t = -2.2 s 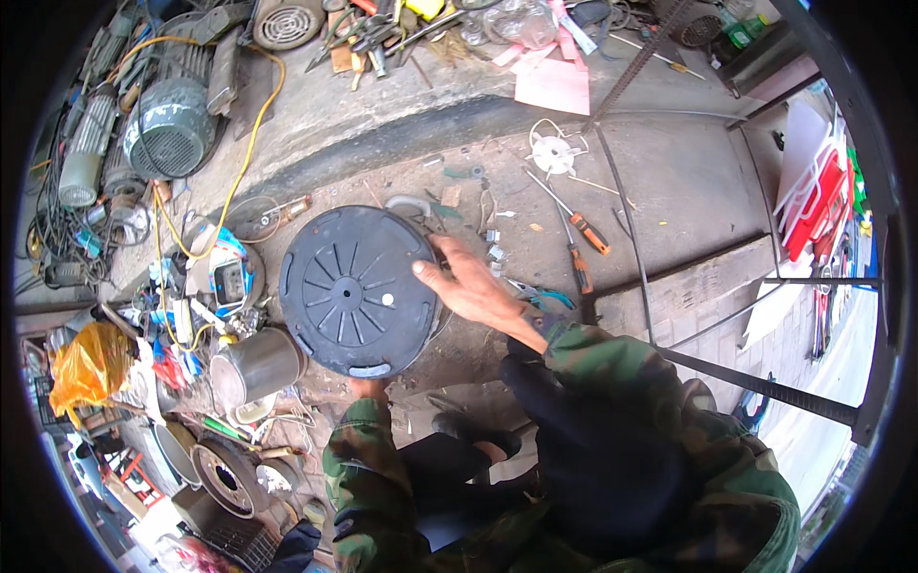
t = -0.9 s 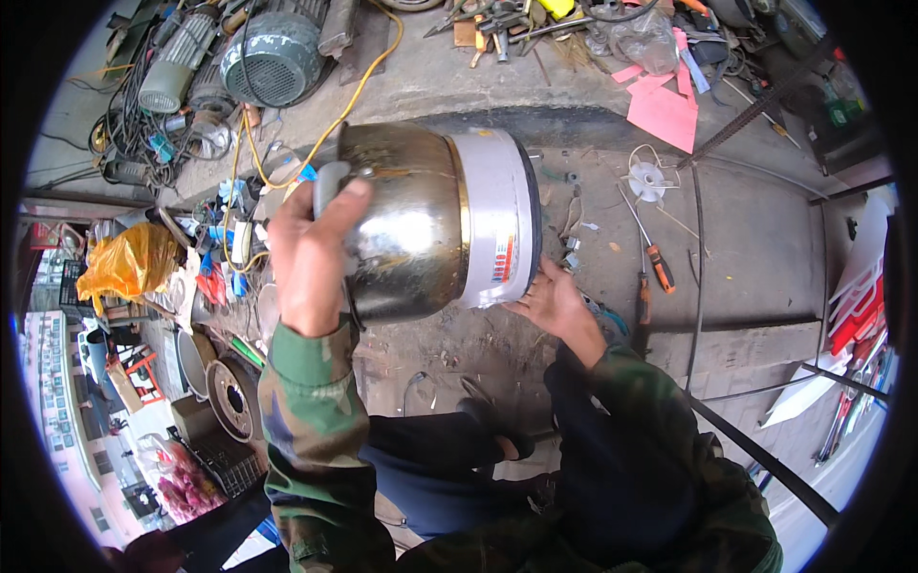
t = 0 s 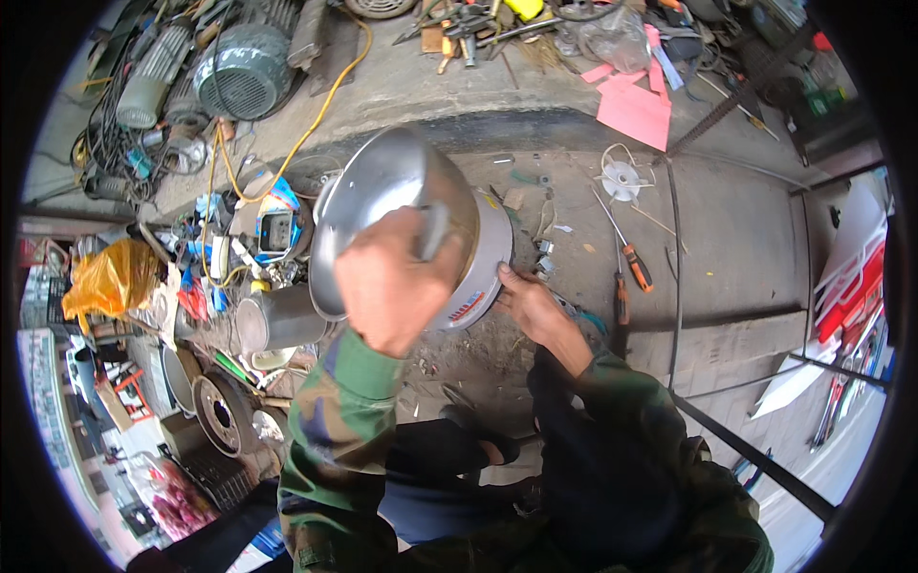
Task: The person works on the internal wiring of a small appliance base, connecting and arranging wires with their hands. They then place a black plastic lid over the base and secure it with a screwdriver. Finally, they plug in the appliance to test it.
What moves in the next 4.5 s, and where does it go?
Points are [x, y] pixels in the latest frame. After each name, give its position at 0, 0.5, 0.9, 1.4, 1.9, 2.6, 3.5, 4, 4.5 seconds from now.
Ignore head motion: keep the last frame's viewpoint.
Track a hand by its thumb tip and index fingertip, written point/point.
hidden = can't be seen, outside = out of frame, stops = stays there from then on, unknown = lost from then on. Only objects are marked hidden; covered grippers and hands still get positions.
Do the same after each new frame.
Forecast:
steel electric pot with white base: [412, 222] [445, 220] [445, 222] [451, 219] [451, 219] [466, 220] [497, 208] [459, 241] [477, 222]
black power cord: hidden [340, 466] [340, 466] [340, 466] [356, 464] [345, 461] [343, 441] [347, 432] [342, 433]
left hand: [444, 237]/[417, 239] [517, 316]/[518, 298] [529, 357]/[523, 341] [380, 439]/[391, 443] [409, 408]/[399, 404] [382, 412]/[376, 402] [396, 339]/[398, 334] [387, 326]/[387, 323] [376, 324]/[387, 324]
right hand: [501, 261]/[485, 267] [533, 267]/[524, 269] [533, 224]/[533, 239] [609, 205]/[603, 224] [609, 247]/[605, 268] [566, 240]/[567, 236] [450, 120]/[444, 122] [415, 159]/[402, 117] [513, 166]/[503, 158]

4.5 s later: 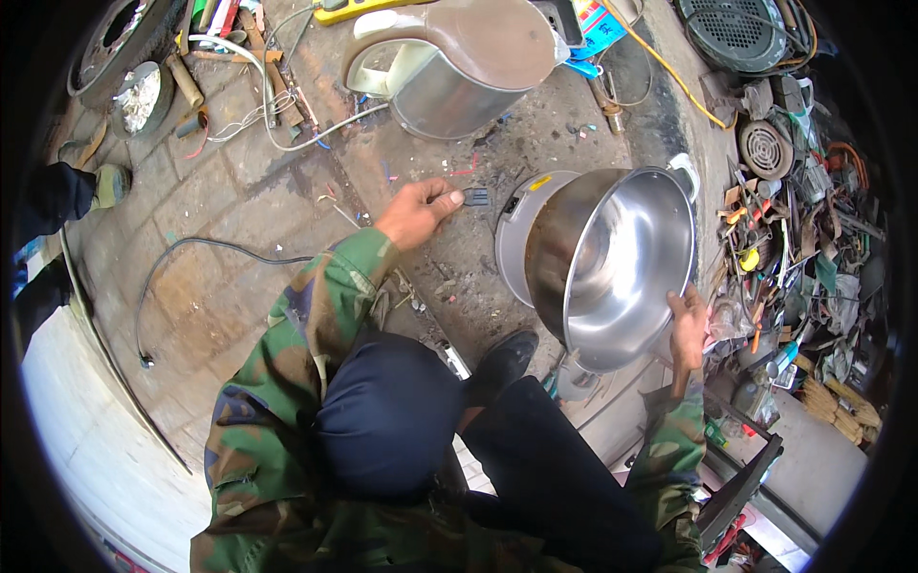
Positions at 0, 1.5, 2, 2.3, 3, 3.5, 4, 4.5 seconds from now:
steel electric pot with white base: [602, 261] [604, 270] [604, 269] [608, 270] [649, 283] [659, 288] [662, 289] [642, 283]
black power cord: [273, 261] [305, 219] [303, 219] [294, 223] [298, 211] [336, 199] [347, 194] [357, 202]
left hand: [461, 199]/[456, 207] [491, 230]/[493, 216] [495, 230]/[496, 216] [477, 224]/[476, 209] [485, 231]/[482, 215] [504, 240]/[501, 224] [516, 241]/[511, 225] [526, 238]/[520, 225]
right hand: [670, 294]/[668, 278] [679, 274]/[676, 265] [679, 272]/[677, 264] [681, 272]/[680, 264] [700, 285]/[698, 275] [680, 302]/[677, 293] [681, 304]/[678, 295] [688, 285]/[684, 278]

